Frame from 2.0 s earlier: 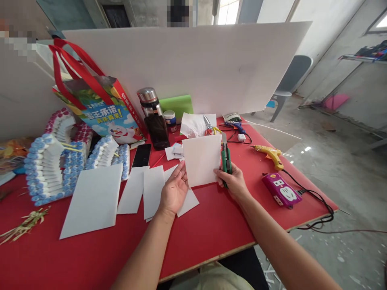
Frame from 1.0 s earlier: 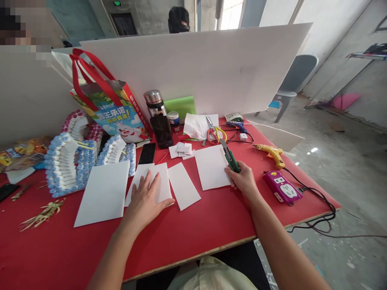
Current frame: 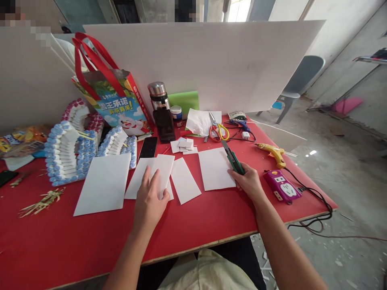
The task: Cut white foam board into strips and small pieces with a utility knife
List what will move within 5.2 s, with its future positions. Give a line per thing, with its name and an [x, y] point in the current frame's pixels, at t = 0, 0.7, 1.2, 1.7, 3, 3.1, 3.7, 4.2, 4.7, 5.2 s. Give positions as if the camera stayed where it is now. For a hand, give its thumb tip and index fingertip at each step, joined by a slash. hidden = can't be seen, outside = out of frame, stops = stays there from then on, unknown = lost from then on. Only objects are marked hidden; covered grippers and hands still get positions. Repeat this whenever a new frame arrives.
green utility knife: [234, 160] [235, 157] [222, 157] [221, 157] [221, 158] stops
white foam rectangle: [162, 173] [212, 167] [212, 168] stops
left hand: [166, 188]/[161, 170] [223, 184]/[212, 164] [213, 189]/[212, 175] [210, 183]/[209, 175] [212, 186]/[207, 173] [212, 186]/[207, 173] [194, 177]/[207, 176] [202, 178]/[206, 177] stops
right hand: [229, 170]/[231, 167] [231, 166]/[233, 163] [218, 167]/[223, 167] [219, 168]/[222, 167] [219, 168]/[222, 167] [219, 168]/[222, 167] [219, 168]/[222, 167] [218, 167]/[221, 168] [218, 168]/[221, 171] [219, 169]/[221, 172]

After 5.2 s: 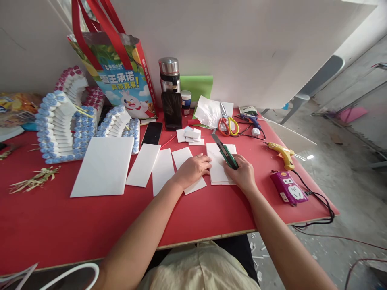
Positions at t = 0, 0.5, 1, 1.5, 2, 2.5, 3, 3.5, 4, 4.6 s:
green utility knife: [227, 154] [226, 154] [226, 154] [226, 154] [246, 149] [234, 141] [237, 139] [228, 148] [228, 148] [234, 160]
wide white foam board piece: [225, 168] [224, 168] [224, 168] [224, 168] [232, 164] [228, 167] [235, 168] stops
left hand: [210, 169]/[211, 172] [208, 167]/[210, 171] [213, 172]/[212, 174] [222, 165]/[215, 165] [221, 162]/[221, 155] [221, 161]/[220, 155] [221, 157]/[218, 155] [218, 156]/[219, 152] [218, 156]/[220, 150] [218, 155]/[221, 150]
right hand: [226, 163]/[228, 167] [226, 164]/[228, 167] [226, 164]/[228, 167] [226, 164]/[228, 166] [237, 158]/[237, 157] [232, 152]/[230, 152] [234, 149]/[236, 151] [233, 156]/[230, 146] [232, 155]/[227, 149] [241, 167]/[236, 165]

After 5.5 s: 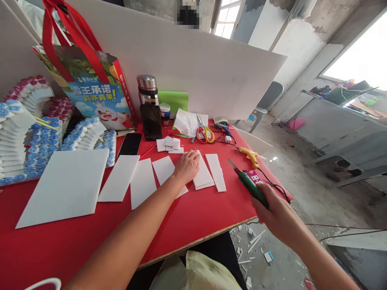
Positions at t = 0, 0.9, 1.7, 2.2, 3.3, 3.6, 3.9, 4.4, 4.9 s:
green utility knife: [250, 184] [230, 163] [197, 171] [213, 165] [192, 174] [216, 169] [196, 177] [220, 169] [227, 154]
wide white foam board piece: [204, 186] [204, 186] [191, 198] [191, 196] [175, 208] [190, 194] [178, 206] [200, 163] hidden
white foam rectangle: [201, 170] [193, 172] [186, 177] [189, 172] [174, 181] [196, 166] [179, 177] [200, 170] [199, 157]
white foam rectangle: [119, 178] [119, 178] [119, 178] [121, 174] [155, 191] [157, 189] hidden hidden hidden
white foam rectangle: [166, 172] [166, 172] [162, 169] [169, 182] hidden hidden hidden hidden hidden
narrow ragged-edged foam strip: [216, 172] [214, 165] [215, 154] stops
left hand: [198, 163]/[201, 156] [175, 176]/[183, 167] [176, 179]/[182, 172] [135, 164]/[124, 151] [152, 184]/[147, 184] [154, 179]/[152, 178] [177, 172]/[176, 171] [196, 177]/[189, 164] [199, 158]/[190, 155]
right hand: [249, 198]/[249, 191] [220, 171]/[226, 173] [196, 181]/[200, 181] [199, 175]/[206, 177] [183, 189]/[190, 189] [199, 176]/[207, 177] [183, 189]/[191, 193] [203, 175]/[211, 178] [218, 163]/[223, 162]

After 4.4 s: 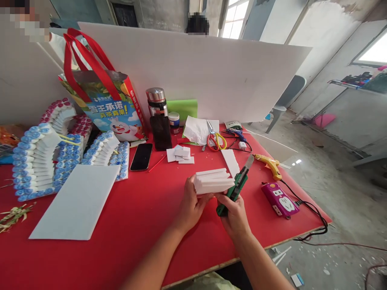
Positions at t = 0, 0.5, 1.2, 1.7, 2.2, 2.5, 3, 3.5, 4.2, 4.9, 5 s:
green utility knife: [237, 184] [246, 162] [252, 159] [187, 159] [187, 160] [191, 156] [175, 174] [187, 174] [189, 200] stops
white foam rectangle: [214, 186] [213, 169] [235, 169] stops
narrow ragged-edged foam strip: [231, 163] [232, 163] [219, 156] [172, 169] [147, 186] [142, 187] [173, 186] [177, 194] [182, 185] [181, 191] [181, 190]
left hand: [210, 193]/[201, 178] [212, 171]/[202, 167] [210, 167]/[204, 157] [164, 169]/[167, 164] [154, 169]/[158, 166] [154, 174]/[160, 168] [164, 174]/[161, 170] [166, 174]/[166, 168] [169, 177]/[170, 169] stops
right hand: [217, 192]/[226, 195] [234, 174]/[239, 173] [232, 173]/[233, 166] [189, 174]/[189, 169] [183, 182]/[186, 188] [191, 174]/[189, 186] [189, 180]/[187, 180] [200, 168]/[203, 173] [202, 159]/[201, 161] [182, 159]/[187, 154] [187, 165]/[190, 160]

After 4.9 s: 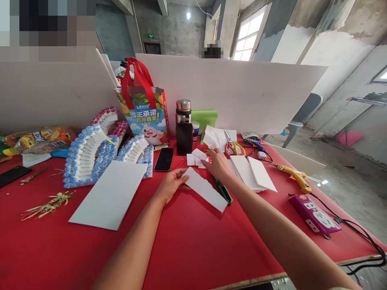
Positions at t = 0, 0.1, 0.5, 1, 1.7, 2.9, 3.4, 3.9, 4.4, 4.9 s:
narrow ragged-edged foam strip: [204, 189] [204, 189] [195, 193] [200, 198] [204, 181] [208, 189] [207, 189] [207, 183] [211, 179] [210, 174]
small white foam piece: [200, 155] [205, 160] [202, 173] [203, 173] [200, 176] [217, 160] stops
small white foam piece: hidden hidden [206, 158] [206, 158] [206, 158] [206, 158] [198, 156] [200, 162] [196, 175] [196, 172]
right hand: [203, 161]/[207, 157] [208, 167]/[211, 162] [208, 180]/[209, 174] [212, 181]/[207, 180] [208, 186]/[207, 180] [218, 165]/[223, 167] [198, 160]/[205, 158] [204, 163]/[201, 161] [203, 178]/[199, 177] [205, 179]/[199, 175]

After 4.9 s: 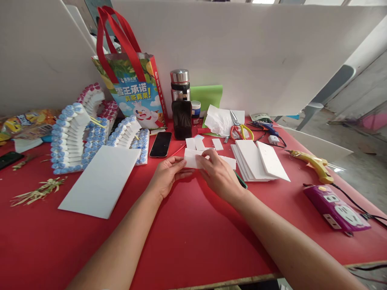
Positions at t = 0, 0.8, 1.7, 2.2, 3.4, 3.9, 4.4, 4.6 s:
narrow ragged-edged foam strip: [210, 161] [206, 160] [208, 162] [203, 141] [206, 144] [209, 152] stops
small white foam piece: [192, 159] [192, 160] [192, 163] hidden hidden hidden [193, 151] [191, 154]
left hand: [189, 161]/[187, 160] [188, 161]/[189, 163] [191, 163]/[191, 167] [179, 157]/[182, 156] [182, 158]/[184, 158] [189, 160]/[192, 162] [194, 165]/[194, 162] [191, 161]/[195, 162]
right hand: [204, 167]/[197, 161] [204, 166]/[195, 161] [203, 167]/[195, 163] [196, 165]/[201, 159] [201, 162]/[200, 161] [204, 158]/[205, 169] [208, 156]/[210, 164] [206, 159]/[210, 168]

